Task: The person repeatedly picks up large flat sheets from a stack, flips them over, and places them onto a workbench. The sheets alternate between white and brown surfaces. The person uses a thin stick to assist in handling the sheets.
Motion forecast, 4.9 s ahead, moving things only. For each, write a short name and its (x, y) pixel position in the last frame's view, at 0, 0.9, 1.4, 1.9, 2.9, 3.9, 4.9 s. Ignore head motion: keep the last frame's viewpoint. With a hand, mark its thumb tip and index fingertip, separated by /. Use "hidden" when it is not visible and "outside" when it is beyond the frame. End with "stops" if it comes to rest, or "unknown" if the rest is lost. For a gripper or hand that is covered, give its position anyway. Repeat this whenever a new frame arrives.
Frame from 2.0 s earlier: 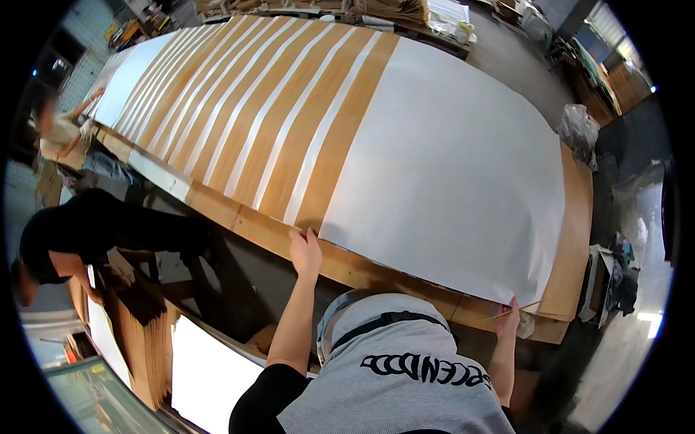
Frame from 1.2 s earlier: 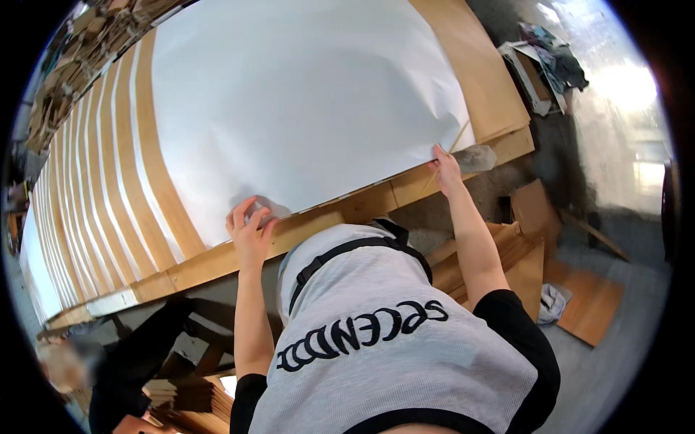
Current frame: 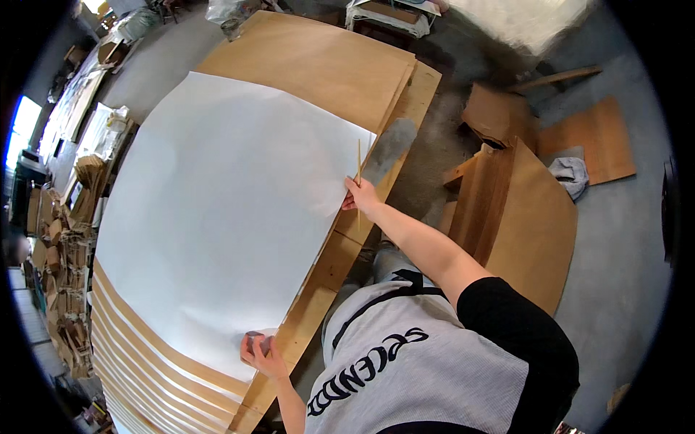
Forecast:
thin wooden stick: (358, 182) (363, 190) (374, 182) (470, 204) (541, 191) (552, 208) (549, 213)
white sheet with brown backing sheets: (228, 212) (218, 212) (249, 193) (502, 306) stops
bunch of brown paper sheets: (538, 233) (538, 233) (538, 233) (538, 233) (538, 233) (548, 226) (552, 229)
left hand: (271, 341)/(264, 340) (270, 339)/(260, 338) (270, 329)/(265, 327) (412, 187)/(411, 184) (508, 147)/(499, 150) (505, 150)/(495, 156) (523, 156)/(523, 159)
right hand: (346, 179)/(345, 187) (349, 178)/(347, 186) (374, 189)/(375, 193) (473, 207)/(468, 209) (541, 191)/(541, 190) (551, 209)/(552, 205) (550, 213)/(549, 210)

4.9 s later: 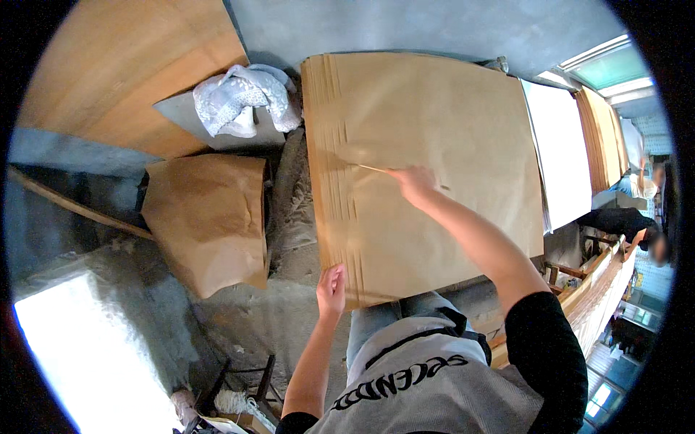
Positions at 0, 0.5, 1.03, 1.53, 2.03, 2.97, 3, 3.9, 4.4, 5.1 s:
thin wooden stick: (403, 176) (415, 184) (405, 204) (468, 260) (485, 267) (506, 274) (506, 273) (495, 249) (502, 253) (498, 255)
bunch of brown paper sheets: (434, 168) (428, 176) (435, 185) (433, 206) (439, 206) (457, 181) (458, 180) (439, 176) (439, 179) (451, 192)
left hand: (342, 275)/(341, 268) (328, 272)/(332, 269) (338, 251)/(339, 247) (340, 263)/(336, 257) (332, 265)/(331, 265) (383, 292)/(385, 293) (387, 293)/(389, 295) (391, 277)/(390, 278) stops
right hand: (403, 177)/(387, 170) (411, 187)/(395, 178) (415, 209)/(407, 200) (468, 258)/(464, 256) (488, 275)/(485, 273) (496, 269)/(493, 273) (497, 271)/(494, 272) (487, 247)/(483, 255) (492, 250)/(491, 255) (495, 254)/(492, 259)

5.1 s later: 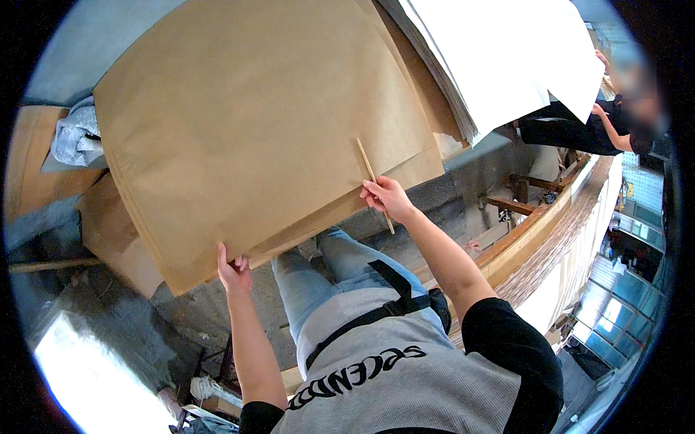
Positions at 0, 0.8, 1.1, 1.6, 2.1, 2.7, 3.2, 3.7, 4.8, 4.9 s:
thin wooden stick: (375, 184) (424, 194) (423, 190) (421, 189) (420, 186) (420, 187) (424, 187) (417, 193) (480, 142) (477, 139)
bunch of brown paper sheets: (261, 125) (249, 147) (244, 143) (250, 142) (244, 132) (252, 113) (267, 124) (253, 130) (266, 122) (268, 122)
left hand: (219, 245)/(227, 245) (261, 253)/(270, 255) (257, 248)/(266, 250) (252, 252)/(269, 252) (189, 261)/(183, 265) (195, 248)/(195, 251) (209, 298)/(207, 301) (248, 259)/(256, 260) (219, 279)/(227, 278) (219, 279)/(228, 278)
right hand: (368, 183)/(367, 192) (420, 180)/(417, 187) (418, 176)/(416, 182) (416, 178)/(417, 187) (414, 177)/(415, 185) (413, 178)/(415, 187) (417, 175)/(418, 183) (411, 181)/(412, 186) (473, 139)/(474, 141) (471, 138)/(472, 140)

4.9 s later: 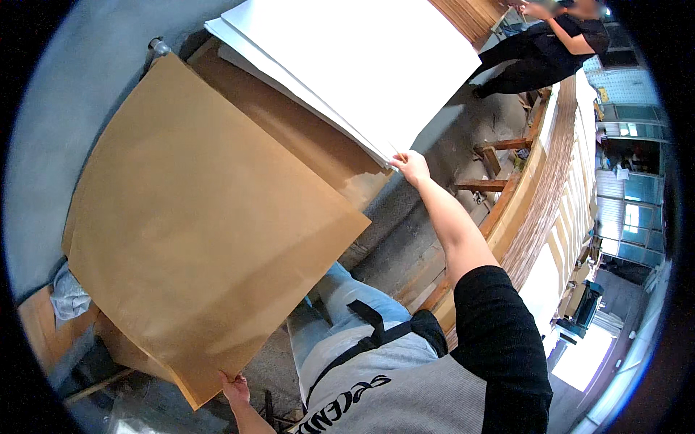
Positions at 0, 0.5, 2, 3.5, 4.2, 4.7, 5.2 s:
thin wooden stick: (402, 157) (415, 147) (201, 349) (380, 206) (393, 201) (381, 226) (357, 240)
bunch of brown paper sheets: (201, 228) (205, 227) (217, 359) (213, 371) (217, 366) (181, 363) (160, 357)
large white sheet: (358, 60) (365, 62) (144, 267) (195, 264) (212, 262) (207, 254) (203, 244)
left hand: (218, 373)/(225, 369) (219, 371)/(227, 367) (237, 347)/(240, 339) (235, 369)/(242, 366) (230, 365)/(236, 361) (229, 369)/(234, 367) (224, 371)/(230, 368)
right hand: (395, 161)/(398, 160) (403, 152)/(406, 153) (196, 353)/(200, 347) (364, 199)/(366, 197) (379, 195)/(382, 197) (371, 221)/(372, 227) (346, 237)/(348, 243)

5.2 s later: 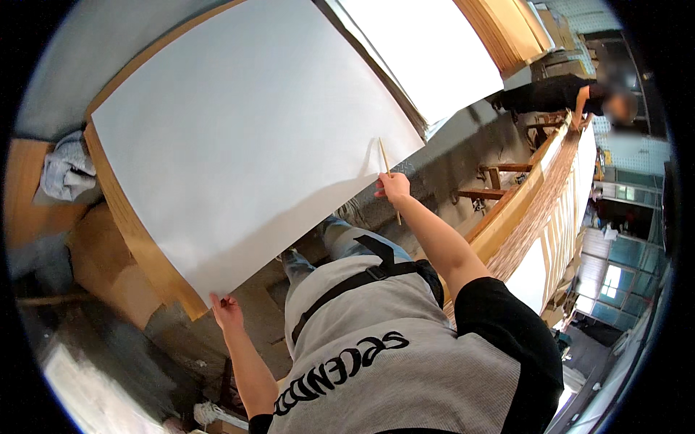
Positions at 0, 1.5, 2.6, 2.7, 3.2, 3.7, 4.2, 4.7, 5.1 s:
thin wooden stick: (389, 179) (386, 181) (463, 191) (487, 213) (591, 338) (503, 376) (408, 390) (384, 358) (386, 358)
bunch of brown paper sheets: (147, 250) (145, 242) (421, 153) (506, 115) (640, 268) (604, 359) (559, 294) (522, 286) (521, 283)
large white sheet: (250, 141) (262, 148) (472, 127) (564, 17) (587, 308) (539, 341) (511, 356) (486, 335) (489, 331)
right hand: (381, 174)/(379, 181) (376, 179)/(377, 189) (448, 183)/(446, 195) (480, 205)/(473, 216) (598, 331)/(595, 327) outside (419, 395)/(411, 391) (393, 365)/(387, 361) (395, 366)/(390, 362)

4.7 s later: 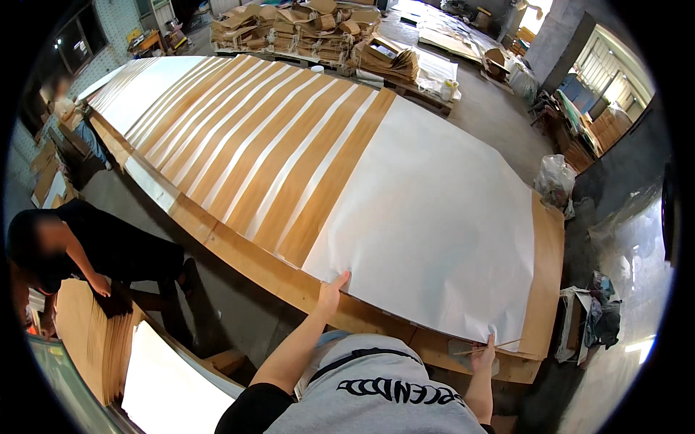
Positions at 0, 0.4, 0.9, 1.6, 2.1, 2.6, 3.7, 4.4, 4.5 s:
thin wooden stick: (488, 347) (488, 346) (493, 345) (486, 347) (482, 348) (483, 349) (480, 335) outside outside
bunch of brown paper sheets: (339, 174) (336, 177) (336, 184) (338, 191) (329, 178) (345, 166) hidden hidden hidden
large white sheet: (434, 217) (428, 216) (424, 224) (428, 232) (439, 239) (460, 246) (500, 278) (534, 327) (534, 327)
left hand: (345, 275)/(345, 268) (337, 274)/(336, 267) (301, 266)/(303, 272) (301, 265)/(299, 270) (360, 301)/(365, 294) (358, 299)/(363, 292) (370, 300)/(372, 294) (473, 395)/(473, 394) (474, 398)/(473, 397)
right hand: (494, 335)/(489, 332) (494, 333)/(490, 330) (497, 333)/(491, 331) (495, 336)/(491, 332) (487, 335)/(485, 332) (486, 337)/(480, 338) (481, 335)/(473, 337) outside outside

